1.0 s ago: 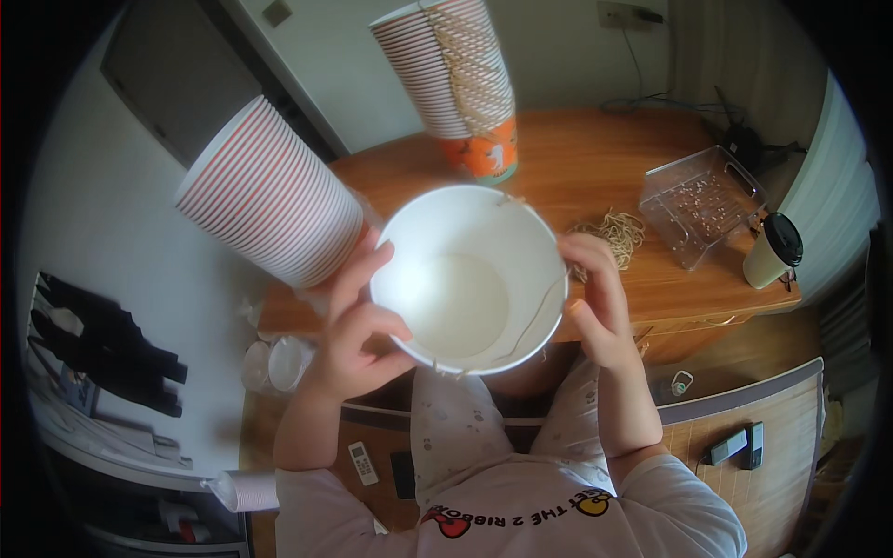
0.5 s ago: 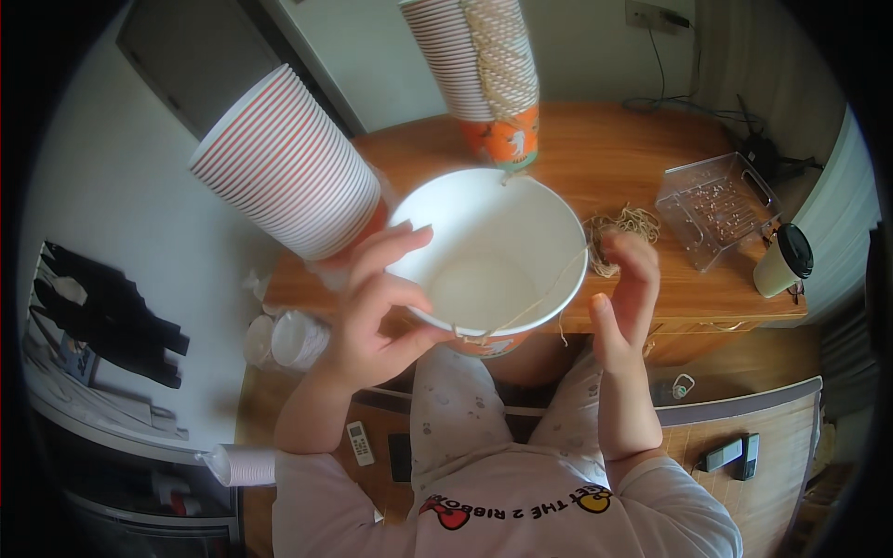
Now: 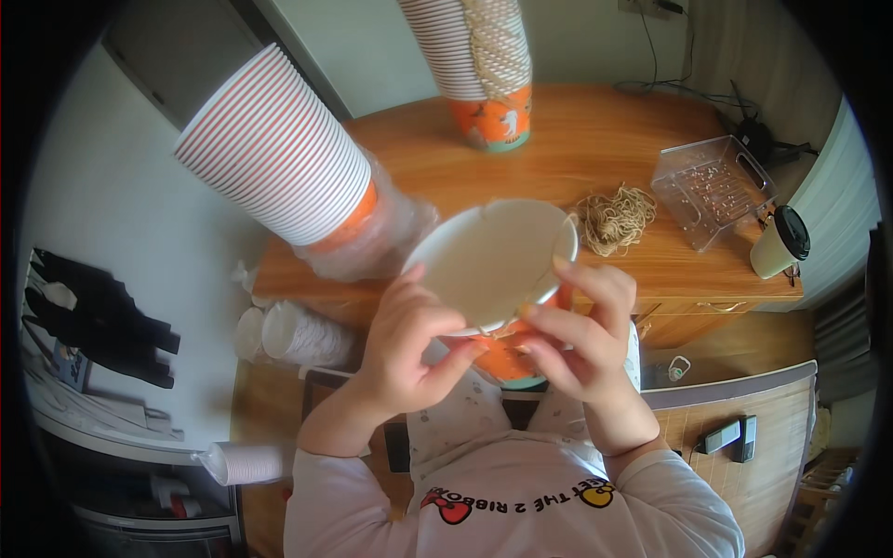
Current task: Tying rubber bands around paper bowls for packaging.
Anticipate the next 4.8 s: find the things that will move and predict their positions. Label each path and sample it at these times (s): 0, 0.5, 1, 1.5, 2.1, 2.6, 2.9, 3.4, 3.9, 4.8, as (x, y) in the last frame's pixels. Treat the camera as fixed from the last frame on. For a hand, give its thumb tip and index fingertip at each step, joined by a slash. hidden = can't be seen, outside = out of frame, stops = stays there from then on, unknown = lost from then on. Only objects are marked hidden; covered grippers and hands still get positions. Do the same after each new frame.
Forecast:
orange paper bowl with twine handle: (491, 286) (478, 323) (478, 333) (477, 323) (457, 311) (449, 305) (444, 301) (453, 309) (451, 303) (450, 200)
left hand: (477, 342)/(456, 324) (474, 347)/(475, 323) (477, 344)/(469, 333) (477, 340)/(474, 330) (486, 360)/(480, 345) (487, 363)/(479, 358) (479, 354)/(470, 354) (482, 368)/(465, 353) (482, 367)/(472, 359) (437, 282)/(432, 247)
right hand: (521, 338)/(529, 306) (501, 351)/(498, 330) (499, 353)/(508, 337) (504, 353)/(515, 337) (492, 363)/(498, 349) (487, 373)/(499, 358) (490, 364)/(499, 347) (512, 355)/(507, 331) (511, 352)/(520, 322) (517, 173)/(493, 153)

